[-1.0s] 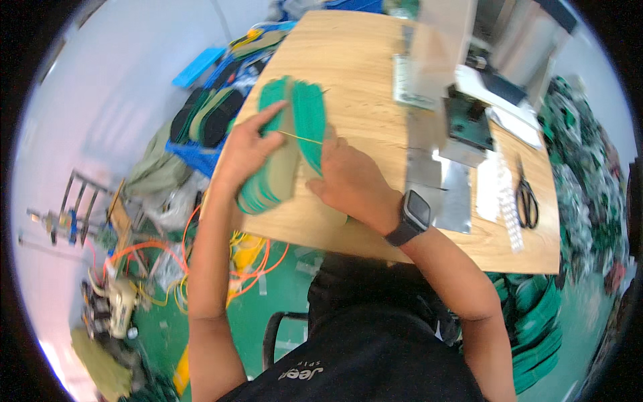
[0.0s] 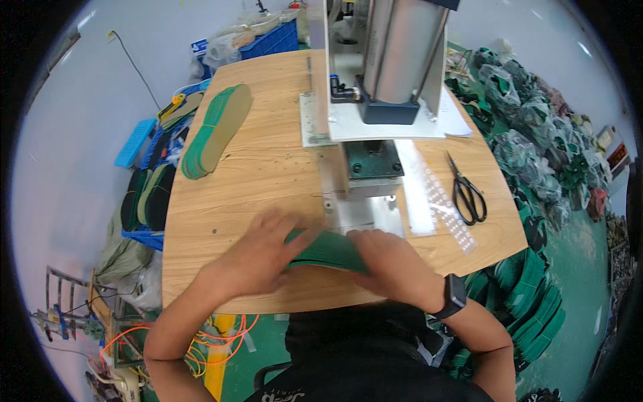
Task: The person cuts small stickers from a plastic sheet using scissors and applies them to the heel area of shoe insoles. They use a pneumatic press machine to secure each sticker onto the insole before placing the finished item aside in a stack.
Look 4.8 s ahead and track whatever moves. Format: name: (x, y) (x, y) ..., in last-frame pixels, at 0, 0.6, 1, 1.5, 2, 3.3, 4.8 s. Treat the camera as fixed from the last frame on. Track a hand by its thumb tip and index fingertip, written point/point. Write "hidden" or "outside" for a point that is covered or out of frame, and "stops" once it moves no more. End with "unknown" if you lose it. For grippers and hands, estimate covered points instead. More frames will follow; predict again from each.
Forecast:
stack of green insoles with black top: (327, 251) (320, 271) (327, 272) (335, 264) (336, 270) (330, 268) (316, 211)
left hand: (288, 265)/(320, 218) (282, 302)/(274, 230) (292, 290)/(281, 238) (286, 299)/(272, 257) (285, 300)/(276, 245) (278, 305)/(265, 246) (271, 243)/(251, 180)
right hand: (358, 274)/(349, 228) (340, 303)/(319, 246) (373, 281)/(376, 243) (381, 280)/(391, 224) (394, 282)/(392, 232) (395, 295)/(400, 244) (378, 221)/(382, 187)

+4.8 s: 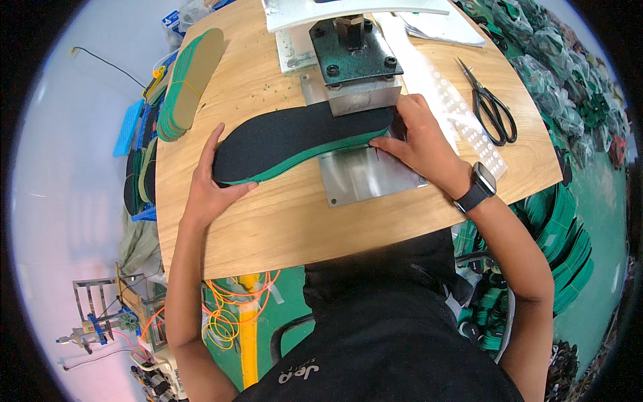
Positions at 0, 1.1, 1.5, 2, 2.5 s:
clear plastic sticker strip: (478, 139) (455, 224) (418, 200) (421, 206) (456, 201)
black scissors: (489, 105) (489, 105) (485, 102) (493, 104) (486, 174)
left hand: (258, 189)/(223, 124) (440, 191)/(440, 198) (391, 210)/(397, 206) (395, 205)/(403, 197) (448, 216)/(446, 194)
right hand: (381, 143)/(380, 99) (442, 266)/(442, 263) (497, 120)/(506, 107) (502, 112)/(505, 101) (466, 196)/(477, 157)

